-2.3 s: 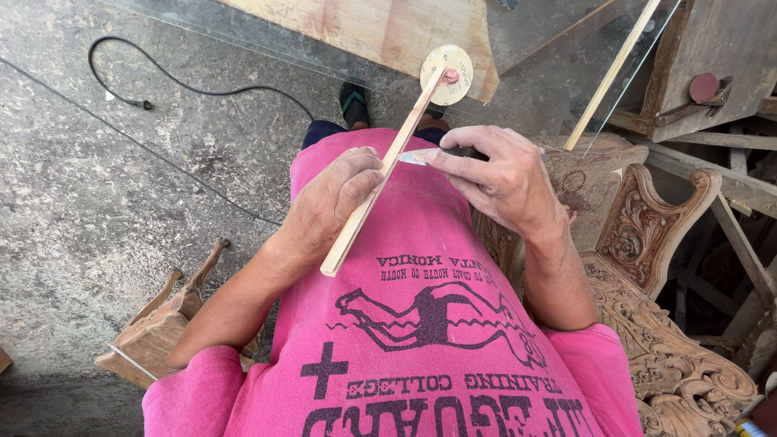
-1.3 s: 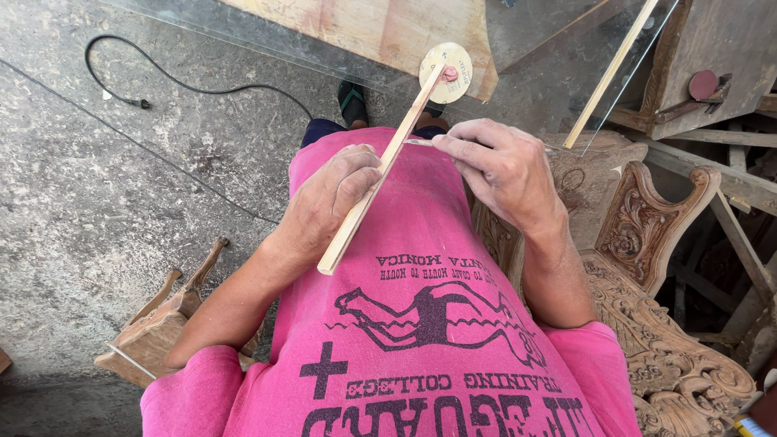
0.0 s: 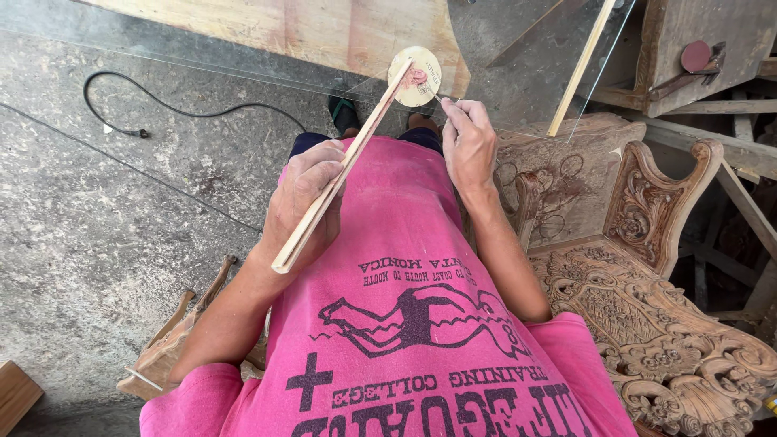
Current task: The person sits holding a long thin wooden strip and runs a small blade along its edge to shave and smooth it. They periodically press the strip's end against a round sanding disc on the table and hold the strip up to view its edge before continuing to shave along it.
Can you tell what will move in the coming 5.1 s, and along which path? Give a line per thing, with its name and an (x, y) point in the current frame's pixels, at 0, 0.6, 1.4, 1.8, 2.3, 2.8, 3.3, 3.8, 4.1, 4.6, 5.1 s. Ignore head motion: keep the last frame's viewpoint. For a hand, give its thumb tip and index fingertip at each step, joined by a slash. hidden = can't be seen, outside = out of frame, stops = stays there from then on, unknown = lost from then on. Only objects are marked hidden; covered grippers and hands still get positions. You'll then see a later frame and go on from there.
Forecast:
long thin wooden strip: (348, 161) (352, 156) (351, 158) (352, 159) (353, 154) (368, 152) (395, 143) (399, 142) (381, 142) (384, 147) (392, 151)
small knife with dark handle: (442, 100) (440, 100) (436, 105) (431, 106) (453, 107) (470, 99) (489, 89) (476, 98) (458, 126) (427, 138) (433, 141)
left hand: (343, 176)/(337, 165) (349, 170)/(338, 160) (349, 172)/(338, 164) (349, 173)/(338, 166) (352, 167)/(339, 159) (359, 166)/(347, 164) (389, 157)/(384, 154) (388, 174)/(366, 158) (354, 173)/(344, 166) (364, 188)/(355, 180) (375, 192)/(369, 183)
right hand: (442, 92)/(435, 67) (436, 88)/(431, 66) (432, 92)/(424, 66) (430, 97)/(420, 72) (447, 89)/(443, 69) (468, 92)/(462, 76) (489, 87)/(484, 75) (482, 105)/(481, 89) (469, 133)/(471, 119) (442, 153)/(434, 140) (450, 155)/(437, 137)

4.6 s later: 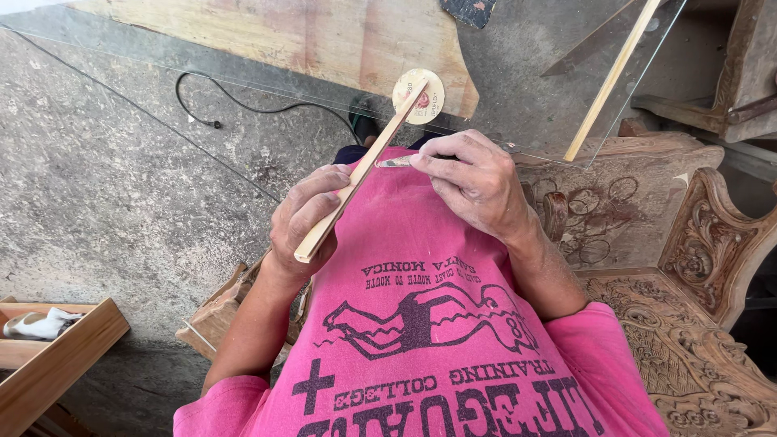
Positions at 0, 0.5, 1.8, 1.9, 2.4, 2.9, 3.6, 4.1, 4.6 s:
small knife with dark handle: (415, 159) (416, 163) (393, 182) (393, 182) (412, 181) (413, 179) (405, 196) (404, 196) (414, 181)
left hand: (347, 201)/(332, 195) (356, 206)/(343, 198) (352, 196)/(331, 193) (353, 195)/(331, 192) (355, 208)/(340, 199) (355, 215)/(342, 199) (365, 224)/(349, 203) (352, 199)/(338, 192) (356, 201)/(339, 195)
right hand: (432, 173)/(419, 162) (434, 177)/(418, 160) (398, 197)/(392, 182) (394, 202)/(389, 184) (430, 195)/(415, 176) (432, 197)/(414, 182) (422, 219)/(406, 194) (421, 211)/(406, 193) (430, 194)/(417, 176)

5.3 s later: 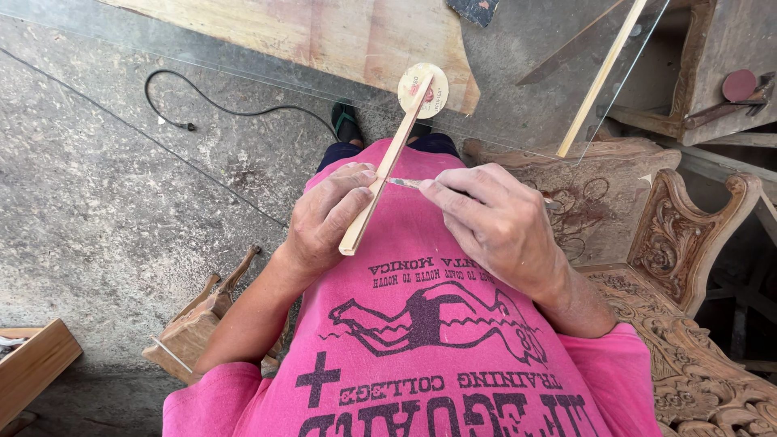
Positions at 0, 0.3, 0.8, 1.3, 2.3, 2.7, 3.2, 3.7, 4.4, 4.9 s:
small knife with dark handle: (422, 185) (453, 162) (450, 113) (448, 113) (432, 178) (429, 180) (426, 192) (418, 195) (425, 188) (422, 199)
left hand: (376, 209)/(367, 189) (370, 197)/(360, 183) (367, 184)/(357, 172) (369, 187)/(354, 174) (379, 212)/(368, 188) (384, 215)/(375, 193) (384, 214)/(378, 191) (381, 206)/(371, 187) (378, 205)/(364, 185) (377, 212)/(367, 189)
right hand: (443, 206)/(426, 187) (473, 166)/(455, 159) (448, 114)/(441, 97) (441, 108)/(429, 87) (451, 188)/(441, 176) (444, 192)/(432, 180) (442, 216)/(426, 192) (429, 207)/(418, 193) (438, 204)/(427, 189) (433, 199)/(415, 181)

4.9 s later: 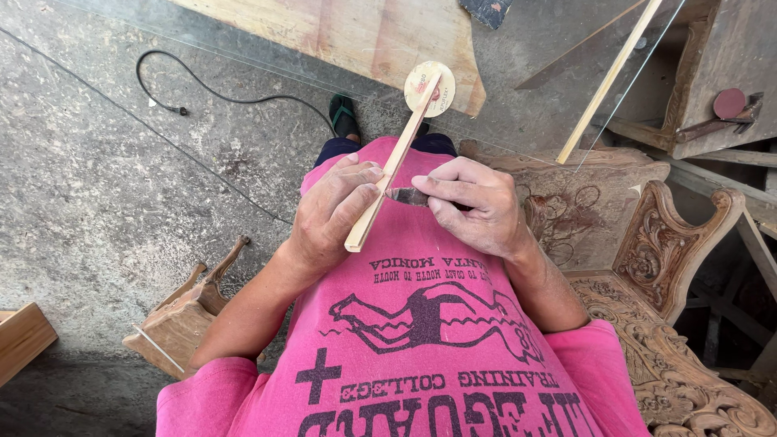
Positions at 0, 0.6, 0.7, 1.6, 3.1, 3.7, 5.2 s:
small knife with dark handle: (425, 198) (437, 181) (437, 181) (438, 200) (434, 200) (435, 205) (468, 129)
left hand: (379, 209)/(372, 185) (381, 212)/(375, 187) (379, 212)/(375, 189) (389, 209)/(388, 191) (384, 210)/(386, 192) (386, 214)/(387, 194) (367, 178)/(355, 171)
right hand: (435, 198)/(419, 180) (455, 198)/(441, 175) (457, 201)/(441, 179) (456, 226)/(440, 199) (451, 221)/(437, 200) (457, 228)/(437, 207) (475, 141)/(471, 125)

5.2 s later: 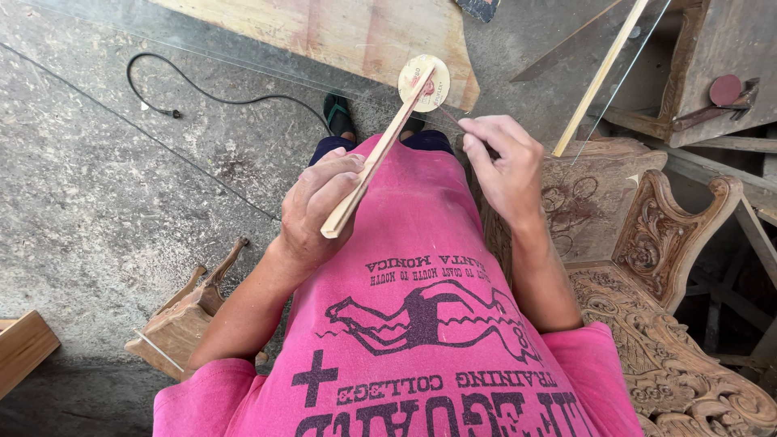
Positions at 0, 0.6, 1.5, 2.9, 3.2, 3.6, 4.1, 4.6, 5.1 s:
long thin wooden strip: (382, 149) (381, 145) (383, 150) (393, 153) (397, 156) (394, 154) (390, 151) (393, 154) (399, 159)
small knife with dark handle: (463, 125) (446, 110) (445, 110) (422, 191) (429, 211) (420, 208) (408, 197) (424, 200) (431, 228)
left hand: (361, 178)/(349, 172) (363, 177)/(348, 172) (365, 183)/(349, 179) (380, 205)/(369, 185) (383, 209)/(377, 188) (382, 206)/(371, 186) (369, 191)/(363, 181) (379, 204)/(370, 188) (384, 214)/(382, 193)
right hand: (470, 137)/(465, 121) (444, 107)/(440, 90) (441, 101)/(435, 83) (436, 209)/(426, 190) (448, 234)/(433, 210) (434, 218)/(422, 205) (408, 211)/(407, 197) (440, 218)/(429, 206) (450, 263)/(433, 236)

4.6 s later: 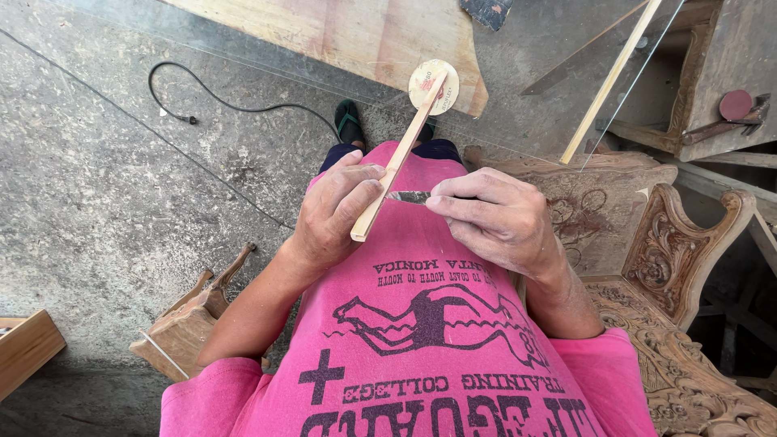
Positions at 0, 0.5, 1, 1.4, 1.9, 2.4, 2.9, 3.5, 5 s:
small knife with dark handle: (431, 198) (438, 223) (430, 230) (412, 214) (430, 208) (429, 206) (434, 230) (397, 208) (432, 244)
left hand: (386, 202)/(378, 184) (391, 212)/(389, 189) (385, 206)/(380, 183) (380, 198)/(373, 179) (376, 197)/(371, 179) (384, 201)/(380, 180) (390, 208)/(387, 182) (373, 188)/(370, 171) (393, 208)/(389, 184)
right hand: (447, 217)/(435, 204) (456, 259)/(439, 229) (454, 252)/(436, 229) (427, 231)/(415, 216) (454, 231)/(436, 212) (454, 239)/(434, 207) (453, 267)/(436, 235) (406, 222)/(400, 209) (450, 284)/(430, 248)

